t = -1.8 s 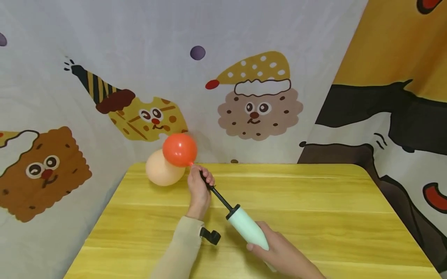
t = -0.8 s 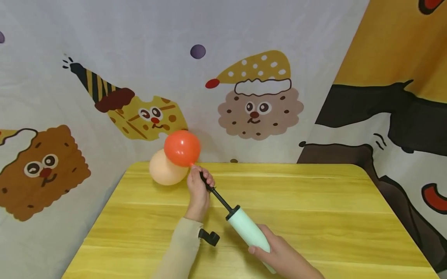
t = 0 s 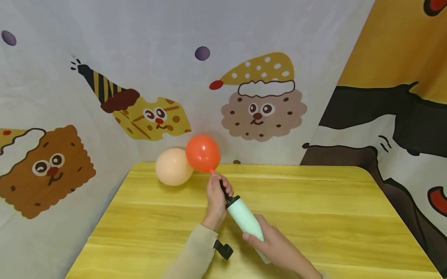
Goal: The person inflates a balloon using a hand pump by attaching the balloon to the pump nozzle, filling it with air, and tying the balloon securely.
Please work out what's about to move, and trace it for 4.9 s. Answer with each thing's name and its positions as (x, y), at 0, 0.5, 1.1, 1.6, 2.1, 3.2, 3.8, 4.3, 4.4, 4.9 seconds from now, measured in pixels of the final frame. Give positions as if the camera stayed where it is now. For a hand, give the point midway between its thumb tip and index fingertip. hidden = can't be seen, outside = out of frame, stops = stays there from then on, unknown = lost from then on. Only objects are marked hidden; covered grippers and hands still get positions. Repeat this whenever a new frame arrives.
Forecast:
red balloon: (203, 153) (194, 149) (189, 151) (202, 160) (192, 147) (203, 156) (188, 151) (202, 158) (203, 157) (183, 148)
mint green hand pump: (243, 217) (248, 223) (249, 231) (245, 222) (260, 230) (246, 219) (251, 228) (244, 220) (243, 219) (251, 227)
left hand: (220, 178) (212, 171) (207, 173) (222, 184) (211, 170) (220, 179) (205, 172) (221, 182) (220, 181) (203, 169)
right hand: (247, 226) (254, 234) (255, 242) (250, 231) (269, 241) (251, 229) (259, 240) (248, 228) (248, 228) (259, 243)

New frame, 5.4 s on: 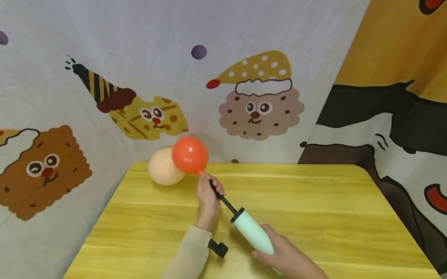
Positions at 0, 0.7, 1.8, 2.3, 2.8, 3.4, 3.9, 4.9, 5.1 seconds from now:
red balloon: (190, 155) (184, 150) (197, 156) (176, 148) (181, 154) (194, 158) (171, 145) (195, 153) (192, 151)
mint green hand pump: (249, 229) (244, 221) (241, 217) (251, 232) (243, 226) (240, 219) (254, 231) (242, 217) (244, 218)
left hand: (209, 178) (203, 171) (216, 179) (194, 170) (203, 176) (211, 179) (189, 165) (215, 178) (210, 174)
right hand: (255, 242) (251, 235) (246, 230) (259, 246) (249, 239) (245, 231) (263, 245) (248, 229) (251, 231)

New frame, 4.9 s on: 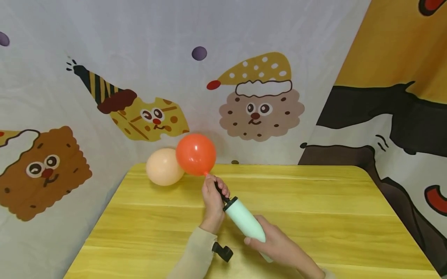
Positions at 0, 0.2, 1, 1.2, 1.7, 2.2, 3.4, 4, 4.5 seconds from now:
red balloon: (196, 154) (192, 151) (179, 147) (183, 149) (193, 154) (177, 144) (195, 152) (164, 146) (175, 151)
mint green hand pump: (242, 218) (245, 219) (251, 229) (246, 223) (241, 216) (248, 224) (244, 219) (254, 233) (249, 230)
left hand: (216, 179) (210, 175) (197, 170) (205, 174) (215, 178) (195, 167) (215, 177) (186, 167) (198, 173)
right hand: (248, 230) (251, 232) (257, 242) (252, 235) (246, 227) (255, 237) (249, 230) (263, 247) (256, 242)

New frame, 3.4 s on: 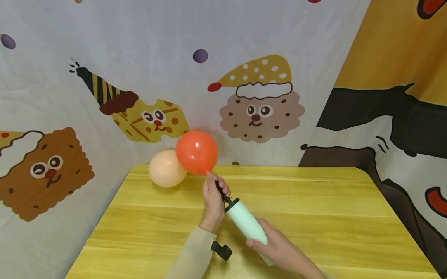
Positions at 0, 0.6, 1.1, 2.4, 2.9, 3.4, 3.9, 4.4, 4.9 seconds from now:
red balloon: (196, 153) (165, 147) (176, 152) (193, 155) (176, 154) (181, 151) (188, 154) (195, 160) (203, 161)
mint green hand pump: (244, 219) (254, 233) (249, 231) (241, 218) (247, 229) (260, 232) (283, 218) (306, 212) (314, 207)
left hand: (215, 178) (187, 168) (198, 174) (212, 176) (200, 170) (204, 170) (205, 179) (210, 183) (215, 186)
right hand: (250, 231) (263, 247) (256, 243) (247, 228) (253, 240) (267, 241) (290, 229) (313, 222) (322, 217)

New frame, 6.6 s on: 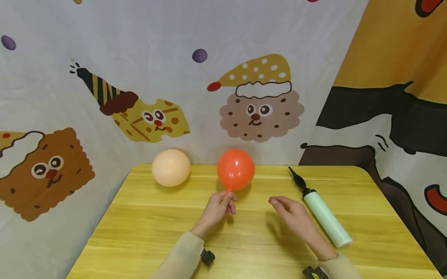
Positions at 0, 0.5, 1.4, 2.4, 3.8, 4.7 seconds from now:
red balloon: (235, 170) (253, 177) (247, 178) (259, 171) (240, 183) (230, 194)
left hand: (236, 199) (249, 207) (257, 215) (253, 223) (242, 204) (253, 207)
right hand: (273, 200) (253, 199) (250, 206) (265, 188) (254, 204) (247, 212)

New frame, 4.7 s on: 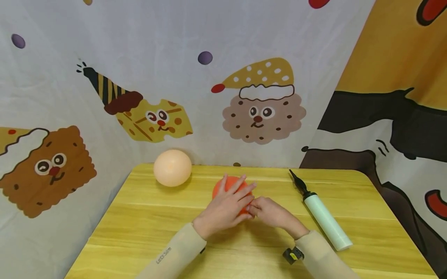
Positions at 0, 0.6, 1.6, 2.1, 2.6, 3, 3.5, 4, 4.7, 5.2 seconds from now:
red balloon: (232, 195) (225, 207) (222, 204) (224, 203) (226, 204) (225, 205) (224, 205) (216, 208) (210, 204) (209, 201)
left hand: (254, 209) (250, 212) (247, 209) (250, 214) (255, 211) (254, 217) (255, 219) (245, 217) (242, 212) (238, 202)
right hand: (248, 213) (247, 213) (255, 212) (268, 213) (264, 216) (262, 221) (262, 217) (263, 218) (266, 210) (278, 208)

